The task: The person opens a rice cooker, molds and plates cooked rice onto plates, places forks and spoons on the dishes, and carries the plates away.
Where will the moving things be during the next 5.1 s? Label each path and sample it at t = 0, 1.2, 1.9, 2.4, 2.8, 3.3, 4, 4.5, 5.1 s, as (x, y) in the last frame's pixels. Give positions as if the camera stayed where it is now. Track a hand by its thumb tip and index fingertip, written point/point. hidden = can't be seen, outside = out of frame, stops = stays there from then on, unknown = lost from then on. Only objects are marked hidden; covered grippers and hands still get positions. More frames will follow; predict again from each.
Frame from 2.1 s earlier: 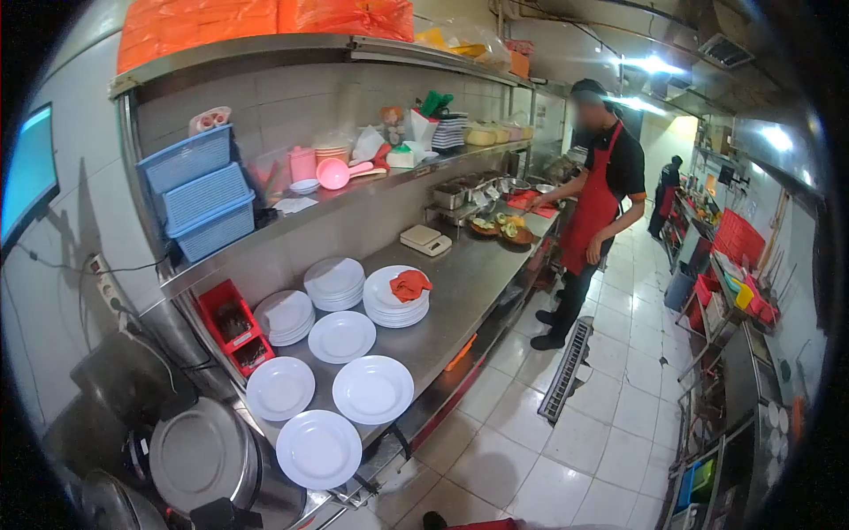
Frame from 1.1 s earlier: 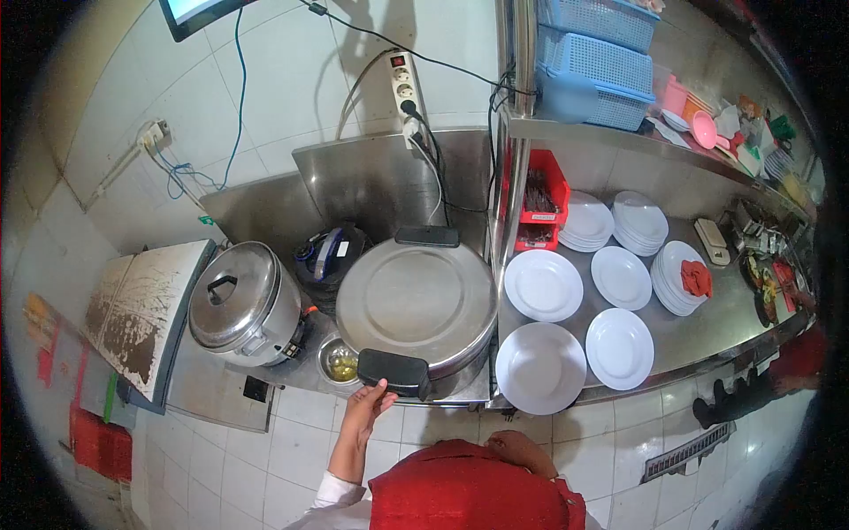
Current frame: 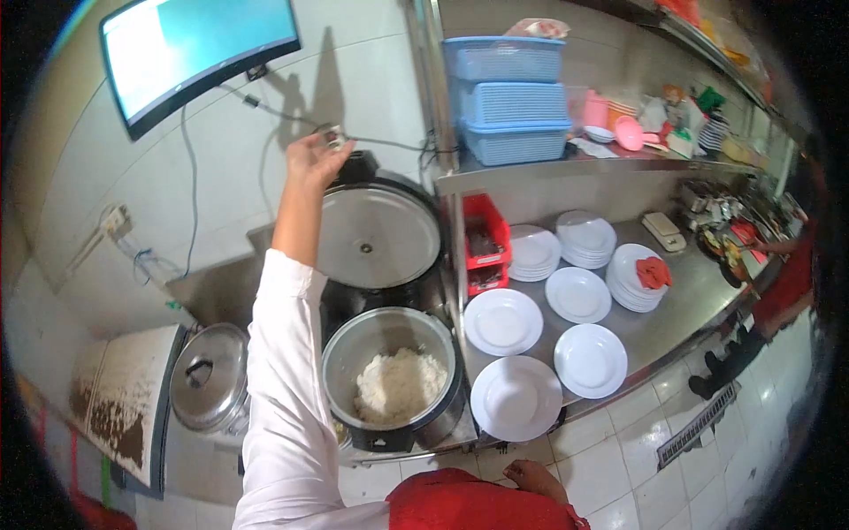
pink plastic scoop: (630, 134) (630, 134) (630, 134) (630, 134) (632, 127) (678, 129) (434, 363) (413, 352) (304, 423)
cream rice paddle: hidden hidden hidden hidden hidden (650, 108) (413, 331) (395, 333) (410, 352)
left hand: (318, 134)/(337, 131) (293, 159)/(330, 138) (395, 368)/(412, 355) (427, 363)/(440, 351) (453, 347)/(464, 339) (492, 342)/(502, 335) (445, 380)/(441, 372) (410, 399)/(420, 389) (319, 431)/(313, 426)
right hand: (506, 472)/(510, 472) (650, 141)/(648, 127) (629, 141)/(630, 128) (641, 130)/(644, 121) (648, 130)/(651, 121) (651, 157)/(654, 148) (439, 384)/(434, 371) (402, 390)/(406, 388) (405, 361)/(407, 360)

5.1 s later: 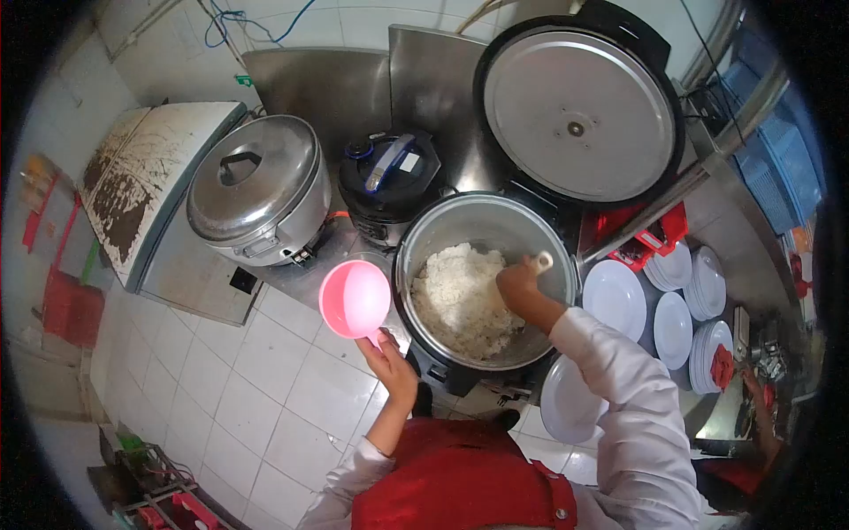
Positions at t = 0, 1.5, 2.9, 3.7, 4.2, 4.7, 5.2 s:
pink plastic scoop: (356, 301) (393, 240) (480, 264) (444, 254) (435, 249) (452, 262) (486, 268)
cream rice paddle: (520, 276) (489, 264) (496, 262) (474, 289) (466, 299) (519, 230) (506, 248)
left hand: (378, 332)/(371, 319) (397, 294)/(392, 290) (479, 311)/(480, 306) (435, 308)/(439, 311) (427, 305)/(430, 295) (460, 309)/(459, 314) (488, 314)/(487, 318)
right hand: (509, 282)/(511, 281) (523, 270)/(511, 261) (546, 300)/(536, 265) (467, 292)/(465, 291) (487, 297)/(477, 293) (549, 252)/(543, 252) (544, 289)/(541, 252)

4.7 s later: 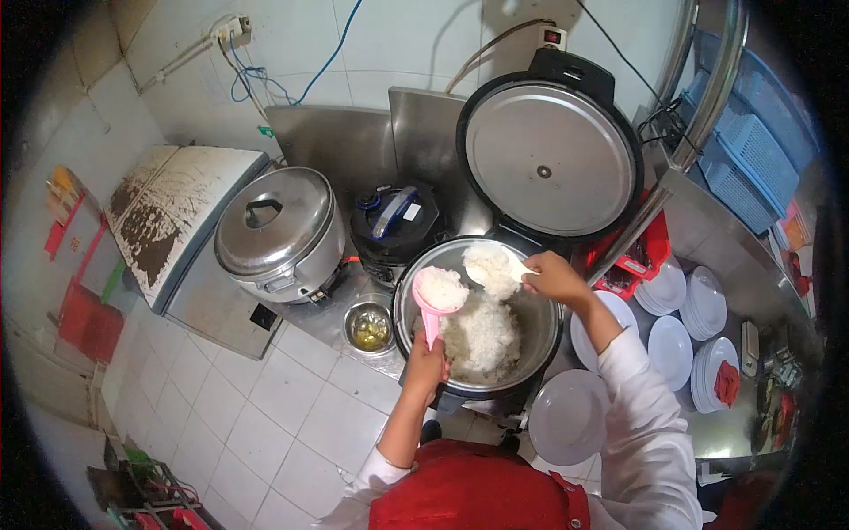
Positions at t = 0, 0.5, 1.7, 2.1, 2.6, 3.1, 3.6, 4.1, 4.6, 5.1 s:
pink plastic scoop: (438, 294) (466, 298) (472, 308) (469, 307) (460, 303) (460, 300) (459, 314) (460, 321) (458, 315) (466, 314)
cream rice paddle: (495, 265) (478, 279) (481, 308) (481, 307) (490, 293) (462, 339) (485, 292) (488, 281) (477, 286) (470, 299)
left hand: (443, 334)/(443, 338) (469, 338)/(469, 342) (471, 343)/(471, 349) (467, 340)/(468, 349) (460, 342)/(459, 349) (465, 353)/(461, 348) (453, 355)/(454, 361) (452, 362)/(451, 369) (453, 355)/(451, 364) (465, 351)/(465, 356)
right hand: (522, 283)/(519, 284) (514, 314)/(508, 282) (501, 338)/(495, 323) (499, 340)/(493, 329) (506, 324)/(504, 312) (491, 363)/(482, 350) (507, 322)/(502, 304) (507, 310)/(498, 295) (499, 311)/(491, 300) (487, 330)/(482, 315)

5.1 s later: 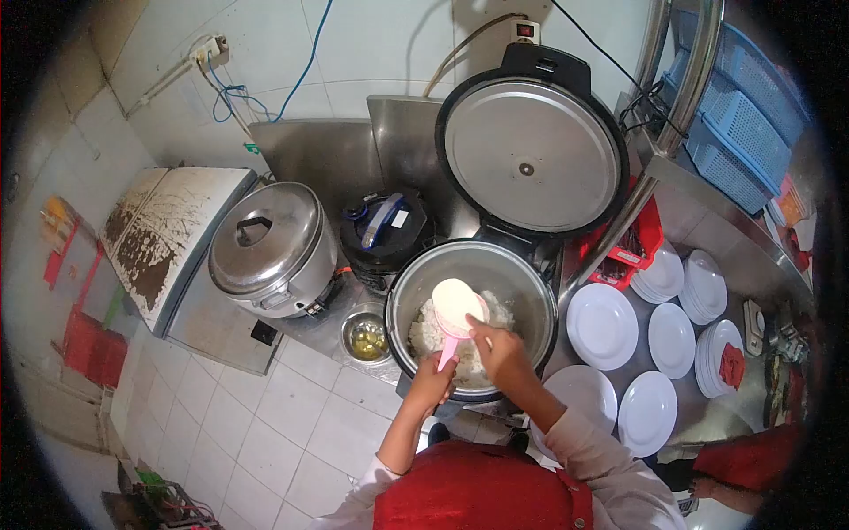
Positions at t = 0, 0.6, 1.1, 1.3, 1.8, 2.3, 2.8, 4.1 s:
pink plastic scoop: (456, 319) (456, 320) (445, 312) (442, 312) (452, 319) (468, 313) (522, 317) (605, 328)
cream rice paddle: (458, 305) (463, 310) (480, 296) (487, 285) (461, 300) (484, 350) (513, 394) (478, 327)
left hand: (458, 356)/(459, 361) (458, 357)/(457, 363) (444, 356)/(445, 363) (442, 356)/(443, 363) (455, 356)/(455, 365) (473, 359)/(480, 356) (520, 369)/(523, 357) (482, 361)/(488, 349)
right hand: (477, 334)/(472, 320) (483, 346)/(479, 328) (503, 325)/(496, 309) (505, 319)/(504, 304) (482, 339)/(480, 316) (490, 362)/(496, 340) (515, 355)/(507, 356) (616, 353)/(624, 326)

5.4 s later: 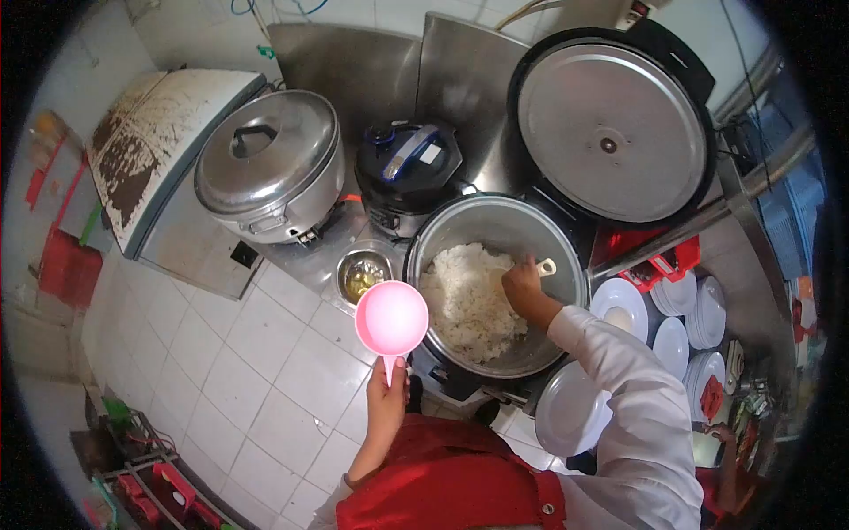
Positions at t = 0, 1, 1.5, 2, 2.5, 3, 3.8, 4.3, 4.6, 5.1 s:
pink plastic scoop: (391, 321) (413, 253) (507, 268) (494, 267) (485, 251) (473, 250) (461, 251) (495, 271) (504, 267) (496, 269)
cream rice paddle: (523, 277) (494, 280) (542, 252) (511, 266) (521, 262) (508, 263) (536, 258) (513, 266) (564, 228) (515, 268)
left hand: (399, 359)/(407, 365) (402, 309)/(395, 299) (506, 313)/(504, 318) (501, 312)/(498, 310) (465, 298)/(471, 297) (456, 300)/(465, 298) (453, 303)/(453, 304) (497, 314)/(493, 315) (502, 316)/(501, 318) (492, 310)/(489, 315)
right hand: (515, 289)/(516, 287) (529, 284)/(514, 274) (570, 248)/(569, 241) (516, 317)/(527, 285) (545, 270)/(545, 265) (499, 275)/(496, 276) (566, 272)/(560, 270) (529, 320)/(535, 286) (581, 278)/(583, 247) (530, 313)/(531, 289)

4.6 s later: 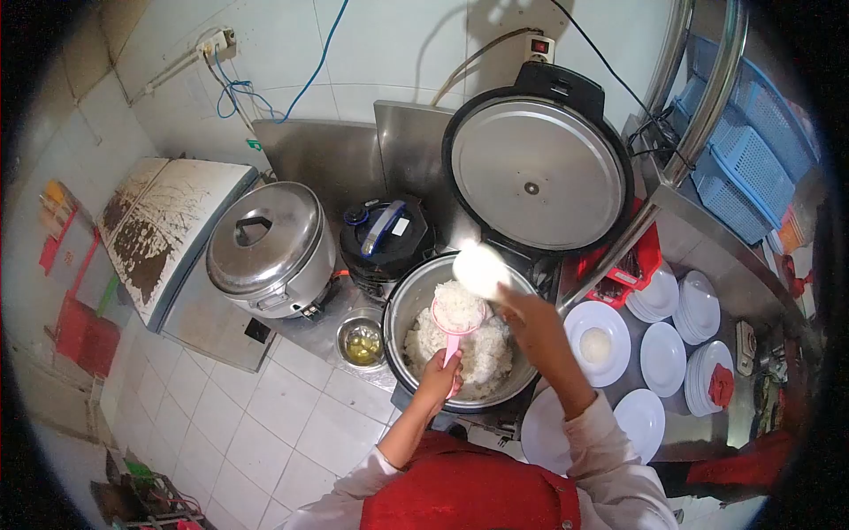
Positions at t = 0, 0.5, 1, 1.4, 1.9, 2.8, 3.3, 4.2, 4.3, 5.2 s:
pink plastic scoop: (458, 313) (452, 316) (458, 322) (461, 322) (457, 324) (438, 323) (450, 329) (442, 325) stops
cream rice paddle: (482, 272) (459, 312) (466, 309) (466, 311) (461, 313) (467, 322) (456, 303) (491, 277) (484, 292) (491, 306)
left hand: (461, 353)/(463, 356) (453, 349)/(453, 354) (458, 358)/(457, 361) (460, 357)/(457, 361) (454, 360)/(454, 365) (437, 362)/(434, 369) stops
right hand: (504, 309)/(502, 283) (478, 346)/(477, 326) (487, 338)/(483, 322) (485, 344)/(480, 330) (489, 338)/(483, 323) (487, 359)/(483, 338) (484, 342)/(475, 325) (502, 324)/(498, 318) (498, 341)/(491, 329) (501, 356)/(494, 340)

